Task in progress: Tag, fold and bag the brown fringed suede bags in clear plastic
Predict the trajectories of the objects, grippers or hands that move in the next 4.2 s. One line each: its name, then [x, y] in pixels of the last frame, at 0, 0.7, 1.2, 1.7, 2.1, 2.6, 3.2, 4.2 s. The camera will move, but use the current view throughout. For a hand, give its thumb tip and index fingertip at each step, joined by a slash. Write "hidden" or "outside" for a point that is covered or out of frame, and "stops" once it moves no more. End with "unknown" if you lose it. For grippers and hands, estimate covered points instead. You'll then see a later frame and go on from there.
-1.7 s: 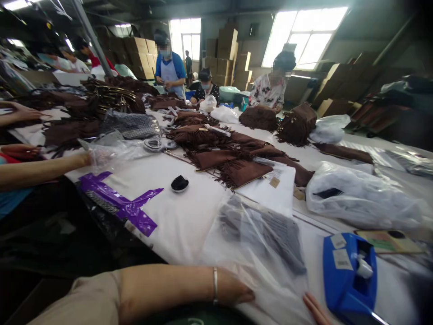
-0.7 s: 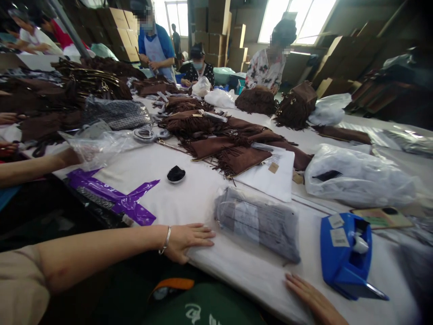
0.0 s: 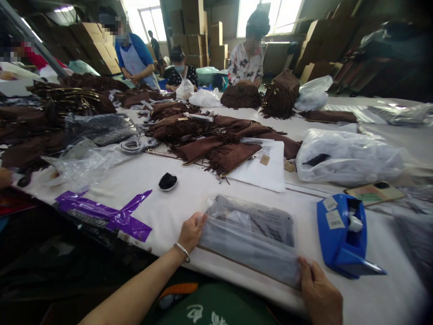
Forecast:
strip of clear tape: hidden hidden hidden [368, 264] [371, 267] [300, 243] [268, 221] [228, 211]
left hand: [204, 216]/[204, 224] [235, 226]/[235, 218] [238, 222]/[234, 224] [237, 222]/[233, 224] [237, 222]/[233, 225] [237, 224]/[233, 225] [238, 224]/[234, 225] [218, 222]/[215, 225]
right hand: [298, 265]/[298, 269] [304, 266]/[294, 255] [403, 285]/[387, 279] [376, 278]/[372, 280] [386, 275]/[402, 265] [294, 247]/[294, 219] [266, 226]/[271, 201] [227, 209]/[231, 204]

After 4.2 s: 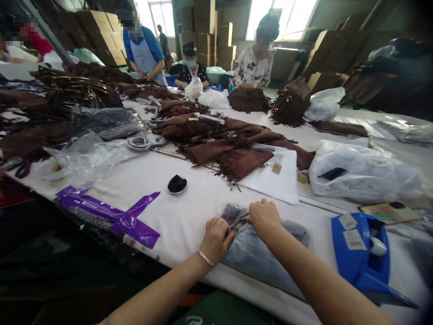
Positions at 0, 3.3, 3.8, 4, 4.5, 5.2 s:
brown fringed suede bag: [206, 151] hidden hidden [270, 234] [270, 234] [267, 239]

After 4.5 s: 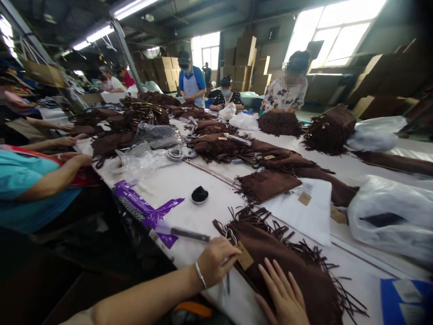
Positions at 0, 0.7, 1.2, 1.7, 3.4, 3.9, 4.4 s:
brown fringed suede bag: [288, 266] [286, 270] [287, 271] [289, 273] [283, 267] [281, 268] [278, 268]
left hand: [238, 262]/[243, 257] [226, 266]/[225, 282] [241, 252]/[250, 267] [215, 247]/[224, 263] [236, 225]/[249, 232] [228, 226]/[241, 230] [224, 226]/[238, 229]
right hand: [266, 294]/[268, 268] [250, 269]/[250, 253] [244, 283]/[244, 248] [261, 274]/[247, 251] unknown

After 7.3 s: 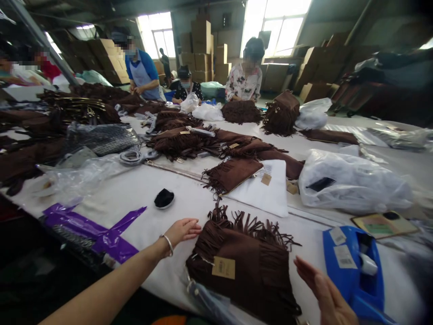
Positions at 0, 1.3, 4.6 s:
left hand: [200, 220]/[200, 222] [228, 280]/[236, 279] [251, 171]/[244, 180]
right hand: [307, 279]/[296, 263] [286, 264]/[267, 257] [264, 188]/[266, 198]

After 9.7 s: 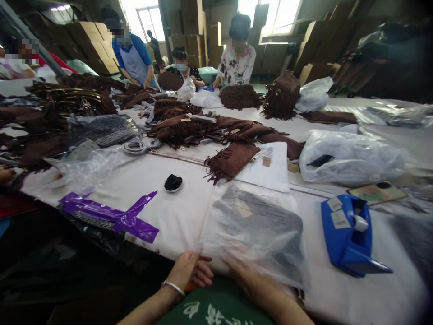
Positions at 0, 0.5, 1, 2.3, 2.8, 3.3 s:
brown fringed suede bag: [260, 230] [255, 218] hidden [250, 217] stops
clear plastic bag: [254, 239] [257, 234] [258, 234] hidden [250, 202] [252, 225]
left hand: [208, 245]/[213, 258] [294, 281]/[308, 273] unknown
right hand: [240, 264]/[227, 249] [313, 267]/[312, 249] [317, 292]/[312, 263] [334, 224]/[325, 221] [329, 162]/[332, 164] [335, 212]/[328, 210]

